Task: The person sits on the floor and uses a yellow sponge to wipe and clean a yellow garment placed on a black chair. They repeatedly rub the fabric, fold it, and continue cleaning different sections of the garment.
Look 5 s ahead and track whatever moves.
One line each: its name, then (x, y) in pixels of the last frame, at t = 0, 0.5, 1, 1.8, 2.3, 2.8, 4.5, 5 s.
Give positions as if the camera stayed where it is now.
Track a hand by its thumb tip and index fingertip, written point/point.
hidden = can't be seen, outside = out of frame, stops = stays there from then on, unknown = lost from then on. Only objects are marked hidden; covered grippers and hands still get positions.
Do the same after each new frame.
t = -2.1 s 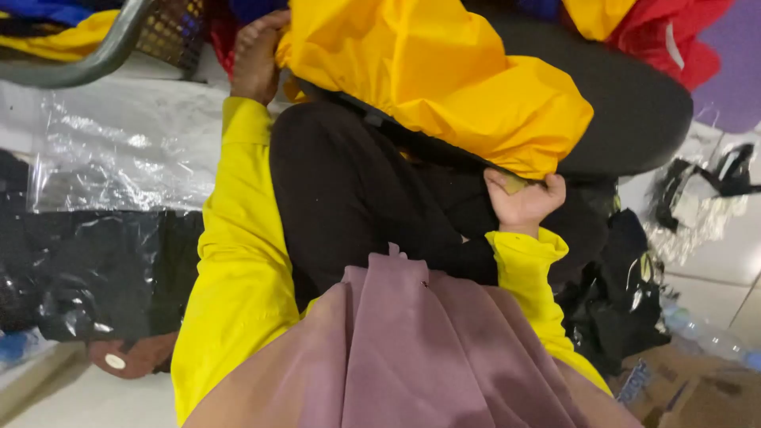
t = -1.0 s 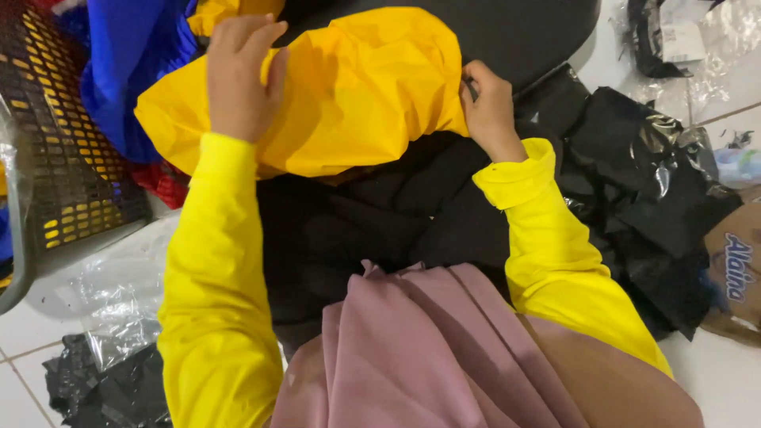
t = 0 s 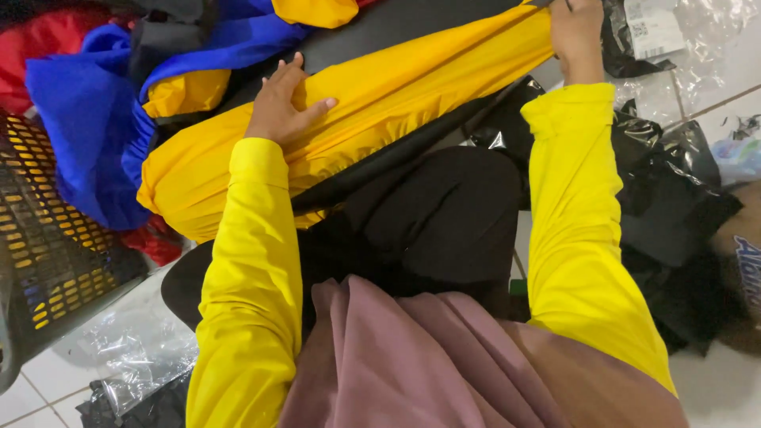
yellow fabric cover: (339, 119) (324, 124) (313, 132) (329, 114) (328, 113) (362, 112) (305, 125) (308, 138)
yellow sponge: hidden hidden hidden hidden hidden hidden (286, 181) (339, 119)
left hand: (332, 101)/(309, 71) (471, 68)/(494, 55) (506, 53)/(511, 37) unknown
right hand: outside (542, 40)/(530, 56) (539, 55)/(522, 65) (524, 43)/(501, 59) (512, 63)/(503, 76) (502, 69)/(496, 71) (288, 181)/(288, 166) (335, 122)/(343, 109)

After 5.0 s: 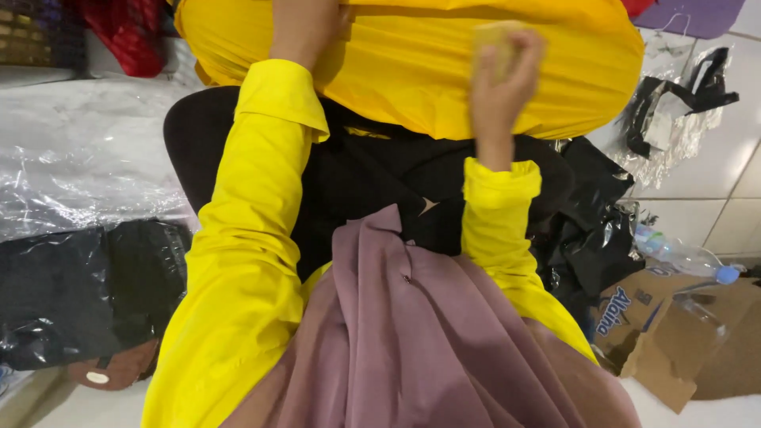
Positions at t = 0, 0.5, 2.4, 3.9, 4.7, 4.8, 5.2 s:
yellow fabric cover: (432, 42) (426, 58) (411, 72) (437, 67) (448, 36) (446, 44) (455, 55)
yellow sponge: (496, 45) (560, 61) (499, 136) hidden (470, 80) (438, 93) (575, 84)
right hand: (492, 45)/(507, 38) (554, 67)/(573, 60) (502, 143)/(512, 155) unknown

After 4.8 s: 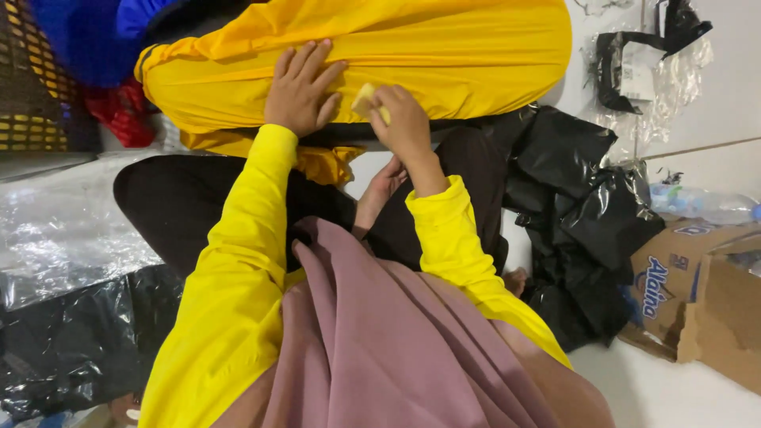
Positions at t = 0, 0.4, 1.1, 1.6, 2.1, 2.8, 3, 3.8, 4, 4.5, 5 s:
yellow fabric cover: (363, 59) (376, 66) (361, 57) (362, 66) (344, 94) (345, 61) (359, 81) (372, 84) stops
yellow sponge: (369, 102) (479, 59) (377, 93) (354, 110) (385, 82) (358, 87) (494, 37) (415, 12) (377, 25) (366, 26) (394, 31)
left hand: (343, 95)/(347, 60) (340, 95)/(341, 57) (335, 146)/(335, 89) (335, 120)/(333, 120) (315, 171)/(316, 170) (340, 73)/(317, 33) (325, 62)/(323, 64) (346, 85)/(327, 88) (344, 83)/(331, 87) (342, 82)/(337, 70) (340, 81)/(336, 70)
right hand: (380, 107)/(384, 102) (472, 73)/(478, 79) (387, 93)/(395, 94) (364, 108)/(372, 102) (391, 91)/(400, 92) (371, 91)/(378, 84) (484, 50)/(491, 53) (415, 34)/(424, 33) (392, 39)/(389, 22) (385, 37)/(384, 26) (407, 41)/(414, 27)

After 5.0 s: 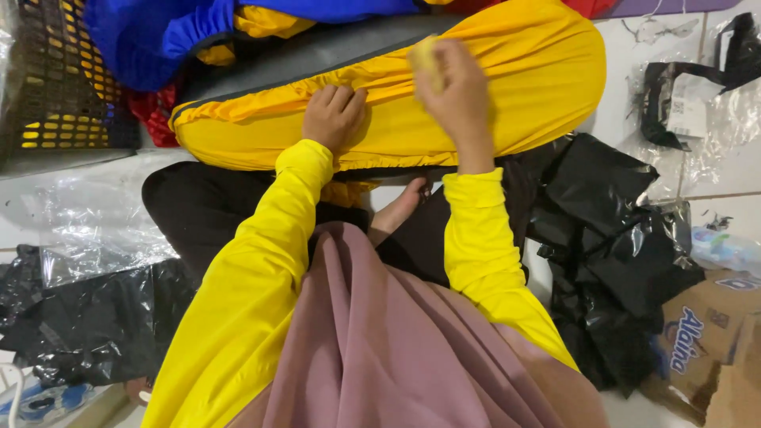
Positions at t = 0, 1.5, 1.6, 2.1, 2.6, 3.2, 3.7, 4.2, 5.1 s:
yellow fabric cover: (398, 107) (326, 106) (290, 111) (305, 100) (304, 102) (302, 104) (337, 99) (289, 104) (339, 100)
yellow sponge: (426, 59) (293, 111) (377, 82) (226, 96) (370, 49) (501, 79) (241, 137) (448, 107) (338, 142)
left hand: (368, 102)/(365, 91) (240, 79)/(223, 81) (228, 68)/(213, 79) (210, 48)/(211, 67) (222, 44)/(207, 75) (207, 46)/(202, 64) (212, 53)/(207, 66) (258, 61)/(225, 60) (326, 115)/(315, 111)
right hand: (438, 69)/(446, 57) (315, 110)/(287, 94) (392, 90)/(376, 67) (244, 97)/(224, 85) (376, 59)/(390, 37) (509, 80)/(508, 65) (253, 146)/(247, 142) (455, 112)/(449, 120) (350, 149)/(345, 141)

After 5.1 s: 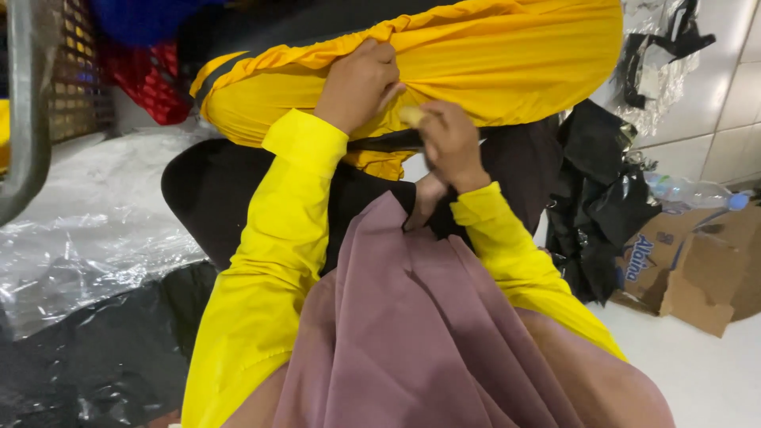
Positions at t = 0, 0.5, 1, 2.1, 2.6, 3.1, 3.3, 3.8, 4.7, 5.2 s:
yellow fabric cover: (422, 69) (463, 64) (483, 71) (508, 62) (514, 52) (490, 72) (481, 76) (475, 61) (447, 94) (452, 92)
yellow sponge: (413, 117) (572, 67) (637, 61) (583, 13) (480, 46) (583, 1) (520, 22) (501, 97) (552, 105) (475, 109)
left hand: (403, 86)/(389, 81) (440, 90)/(446, 49) (419, 73)/(423, 65) (469, 84)/(452, 74) (459, 85)/(445, 80) (460, 83)/(444, 85) (455, 80)/(440, 82) (453, 74)/(436, 79) (353, 143)/(374, 118) (356, 137)/(375, 129)
right hand: (425, 124)/(423, 115) (571, 75)/(571, 83) (643, 65)/(646, 65) (580, 21)/(600, 10) (481, 48)/(483, 36) (571, 5)/outside (517, 27)/(523, 9) (497, 105)/(508, 80) (543, 106)/(578, 93) (474, 115)/(474, 105)

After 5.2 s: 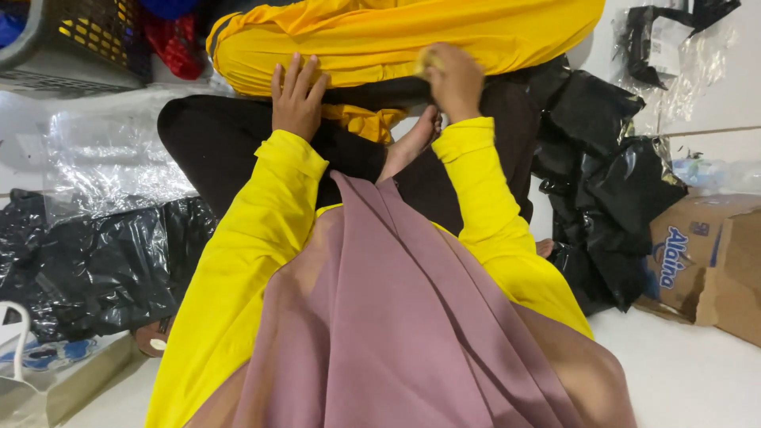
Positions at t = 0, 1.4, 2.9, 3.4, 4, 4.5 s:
yellow fabric cover: (398, 42) (402, 41) (425, 18) (433, 11) (403, 11) (388, 1)
yellow sponge: (428, 62) (501, 44) (388, 66) (413, 45) (317, 53) outside
left hand: (313, 84)/(328, 75) (327, 86)/(329, 73) (246, 17)/(249, 1) (249, 9)/outside outside outside
right hand: (429, 68)/(426, 57) (510, 61)/(512, 38) (404, 74)/(395, 53) (406, 54)/(415, 44) (332, 59)/(323, 42) outside/(326, 6)

